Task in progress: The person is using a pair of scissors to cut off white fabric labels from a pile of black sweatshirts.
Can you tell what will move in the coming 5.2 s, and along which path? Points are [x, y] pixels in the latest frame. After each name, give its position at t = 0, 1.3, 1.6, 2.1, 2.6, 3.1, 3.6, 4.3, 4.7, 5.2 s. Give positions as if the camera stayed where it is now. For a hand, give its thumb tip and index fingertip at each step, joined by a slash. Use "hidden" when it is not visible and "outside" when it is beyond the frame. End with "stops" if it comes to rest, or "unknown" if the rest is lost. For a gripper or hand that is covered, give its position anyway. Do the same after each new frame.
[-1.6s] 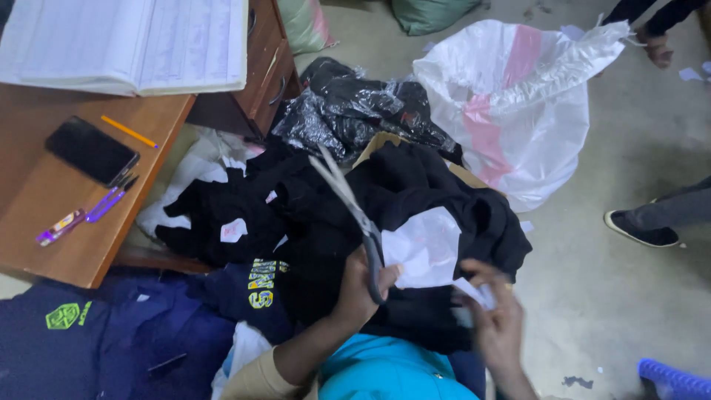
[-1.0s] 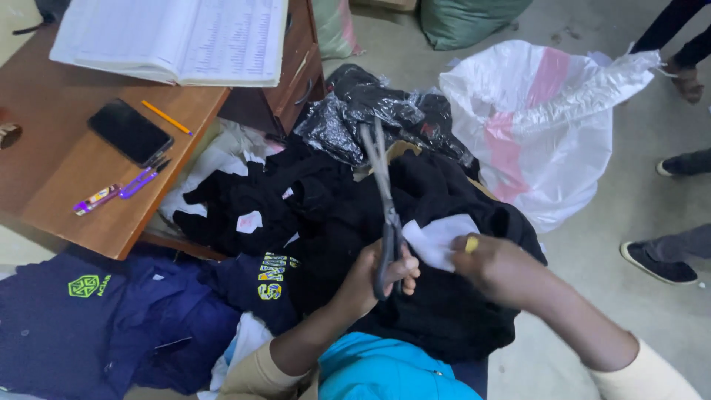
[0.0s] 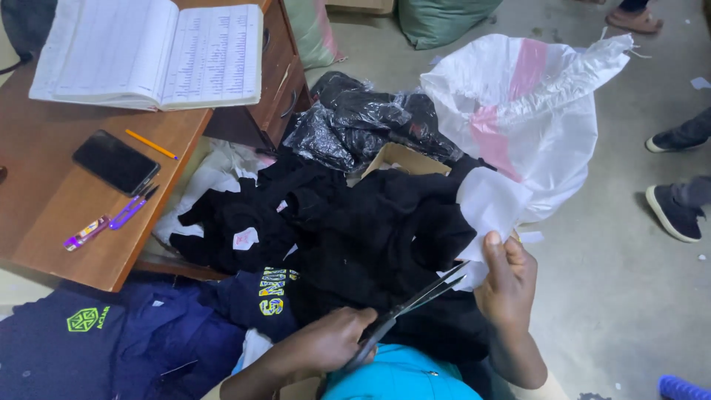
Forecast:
large black-handled scissors: [394, 312] [376, 285] [355, 309] [372, 303] [378, 299] [380, 302] [427, 211] [270, 175] [242, 208] [293, 200]
black sweatshirt: [405, 233] [429, 229] [431, 229] [422, 226] [421, 229] [420, 232] [419, 230] [266, 175] [276, 197] [248, 211]
white fabric backing piece: [489, 217] [442, 289] [447, 289] [444, 299] [437, 305] [402, 305] [418, 302] [535, 244] [516, 191] [463, 190]
left hand: [370, 350]/[361, 348] [333, 291]/[334, 275] [315, 336]/[319, 323] [341, 339]/[335, 330] [342, 328]/[341, 321] [346, 340]/[337, 336] [420, 251]/[399, 230] [243, 198]/[241, 178] [230, 222]/[225, 215] [302, 223]/[288, 226]
right hand: [493, 239]/[475, 229] [512, 277]/[444, 256] [446, 285]/[445, 258] [441, 300]/[445, 274] [431, 309]/[431, 297] [393, 315]/[397, 308] [417, 303]/[422, 274] [535, 249]/[541, 245] [514, 198]/[520, 184] [465, 189]/[472, 193]

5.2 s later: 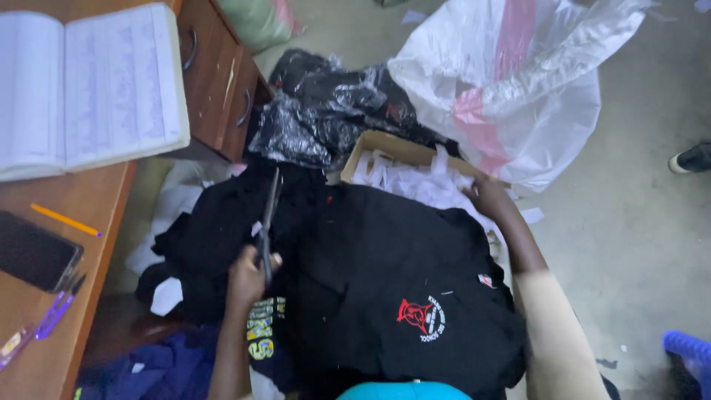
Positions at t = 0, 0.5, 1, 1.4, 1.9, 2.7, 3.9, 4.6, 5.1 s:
large black-handled scissors: [264, 233] [398, 310] [336, 315] [341, 295] [278, 302] [334, 280] outside outside outside
black sweatshirt with red crest: [405, 289] [405, 289] [425, 281] [422, 275] [413, 283] [398, 277] [385, 269] [376, 266] [376, 264]
white fabric backing piece: hidden hidden [425, 373] [430, 344] [468, 297] [450, 340] [478, 334] [481, 336] [478, 343]
left hand: [279, 260]/[265, 263] [400, 377]/[401, 364] outside/[376, 358] [378, 376]/[380, 339] [351, 342]/[338, 328] [371, 331]/[378, 317] outside outside outside
right hand: [464, 188]/[472, 188] [518, 331]/[503, 328] outside [441, 341]/[423, 332] [466, 317]/[483, 341] [470, 331]/[486, 373] [483, 342]/[468, 330] [494, 338]/[475, 326] [469, 374]/[460, 356]

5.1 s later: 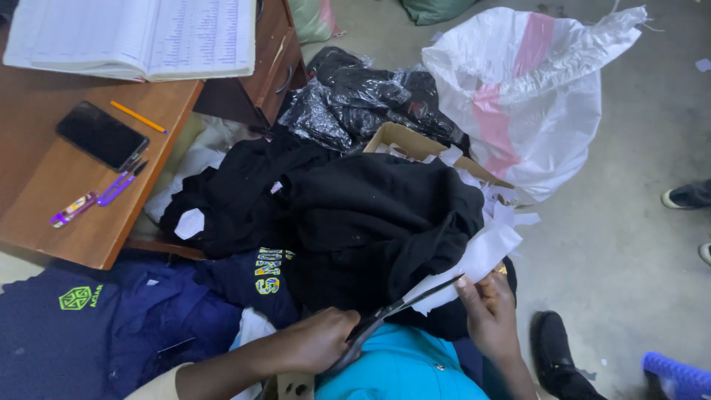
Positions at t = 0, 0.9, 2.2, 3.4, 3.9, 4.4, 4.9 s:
large black-handled scissors: [387, 311] [389, 288] [389, 298] [348, 302] [367, 305] [388, 289] [377, 283]
black sweatshirt with red crest: [383, 222] [377, 220] [376, 229] [376, 214] [389, 215] [387, 210] [398, 214]
white fabric backing piece: [472, 261] [452, 280] [444, 291] [455, 235] [486, 272] [469, 273] [466, 291]
left hand: [359, 353]/[348, 349] [344, 310]/[336, 286] [349, 333]/[346, 329] [327, 344]/[329, 331] [331, 343]/[323, 336] [341, 317]/[342, 304] [329, 297]/[334, 282]
right hand: [463, 285]/[456, 274] [468, 295]/[464, 279] [430, 309]/[431, 299] [456, 241]/[443, 226] [466, 302]/[472, 269] [437, 306]/[452, 277] [466, 310]/[461, 271]

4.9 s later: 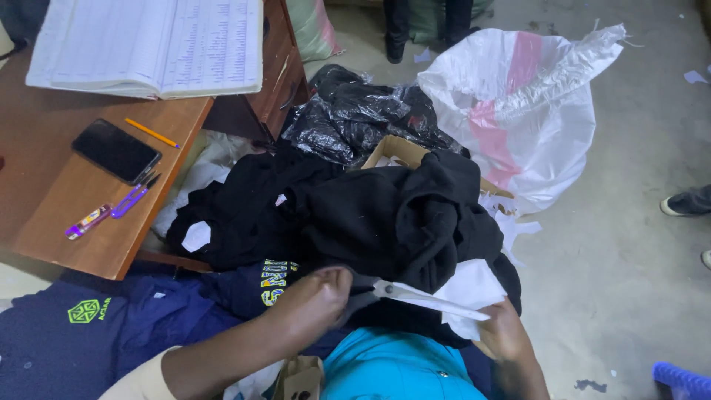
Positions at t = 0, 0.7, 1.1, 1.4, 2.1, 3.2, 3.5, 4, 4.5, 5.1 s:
large black-handled scissors: [383, 289] [346, 313] [368, 311] [382, 309] [417, 248] [403, 239] [408, 240] [403, 237] [407, 305] [406, 286]
black sweatshirt with red crest: [400, 222] [400, 224] [395, 226] [401, 225] [382, 224] [385, 225] [386, 225] [391, 228] [394, 231] [388, 225]
white fabric backing piece: [469, 296] [444, 306] [435, 318] [429, 316] [482, 315] [464, 317] [466, 309] [477, 291] [466, 252] [451, 258]
left hand: [337, 304]/[341, 289] [303, 341]/[306, 324] [323, 336]/[322, 328] [338, 329]/[338, 326] [440, 305]/[432, 276] [427, 280]/[416, 272] [434, 284]/[422, 274] [423, 279]/[414, 272] [385, 346]/[379, 337] [399, 327]/[386, 320]
right hand: [470, 314]/[464, 277] [430, 314]/[429, 311] [421, 328]/[421, 318] [418, 322]/[420, 328] [483, 299]/[469, 286] [447, 318]/[467, 309] [471, 308]/[468, 284] [455, 306]/[448, 284] [471, 231]/[457, 231] [458, 256]/[445, 245]

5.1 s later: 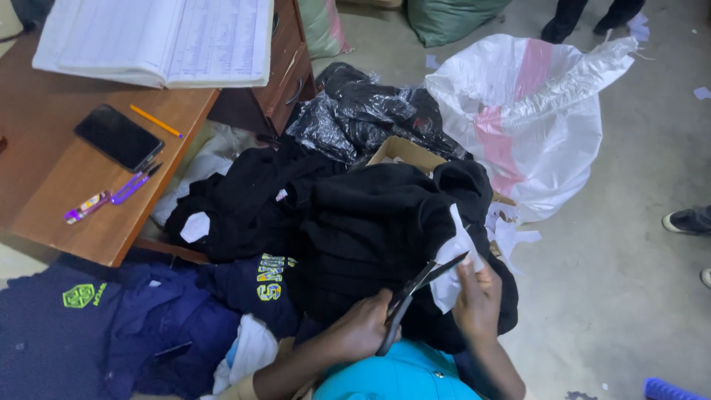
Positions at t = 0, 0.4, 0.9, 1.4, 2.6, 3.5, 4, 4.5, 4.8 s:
large black-handled scissors: [409, 290] [433, 273] [435, 201] [288, 163] [301, 185] [396, 231] [359, 219] [408, 207] [415, 201]
black sweatshirt with red crest: [394, 228] [390, 233] [397, 234] [311, 164] [248, 204] stops
black sweatshirt with red crest: hidden hidden hidden [419, 268] [419, 268] [419, 268] [432, 267] [432, 267] [412, 242]
white fabric backing piece: [455, 264] [447, 278] [442, 279] [516, 278] [468, 210] hidden hidden hidden hidden
white fabric backing piece: hidden hidden hidden hidden hidden hidden [399, 265] [486, 233] [434, 208]
left hand: [400, 330]/[387, 323] [417, 326]/[404, 320] [435, 238]/[416, 219] [252, 182]/[250, 167] [309, 205]/[311, 207] [406, 273]/[400, 265] [386, 271]/[375, 263] [405, 226]/[396, 218] [449, 250]/[444, 238]
right hand: [463, 263]/[450, 251] [451, 279]/[441, 279] [446, 275]/[436, 260] [530, 266]/[521, 259] [478, 199]/[473, 210] [476, 260]/[471, 252] [416, 281]/[404, 260] [512, 229]/[509, 223] [433, 222]/[423, 221]

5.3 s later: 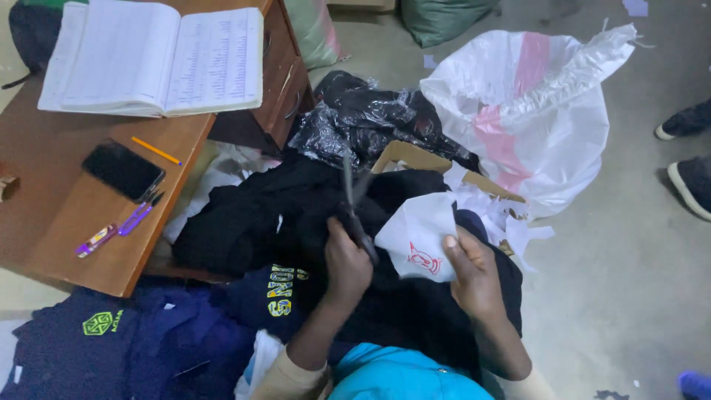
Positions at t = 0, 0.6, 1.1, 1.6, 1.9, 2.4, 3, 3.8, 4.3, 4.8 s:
large black-handled scissors: [352, 213] [369, 199] [435, 235] [417, 275] [399, 339] [422, 299] [405, 287] [387, 305] [389, 300] [375, 296]
black sweatshirt with red crest: [400, 256] [391, 242] [388, 237] [404, 235] [395, 241] [392, 235] [390, 228] [385, 232] [385, 232] [393, 229]
white fabric backing piece: [420, 236] [445, 241] [465, 233] [495, 232] [500, 234] [482, 240] [472, 256] [452, 278] [447, 291] [470, 273]
left hand: [367, 242]/[345, 221] [406, 242]/[395, 230] [437, 276]/[432, 262] [400, 316]/[395, 314] [372, 358]/[367, 359] [405, 343]/[400, 339] [375, 321]/[370, 315] [358, 353]/[347, 351] [354, 340]/[346, 336] [336, 326]/[333, 312]
right hand: [446, 238]/[435, 225] [469, 251]/[464, 239] [436, 263]/[439, 270] [504, 229]/[491, 223] [508, 224]/[492, 227] [481, 244]/[485, 225] [476, 266]/[479, 238] [451, 289]/[441, 280] [444, 296]/[432, 282] [480, 252]/[470, 246]

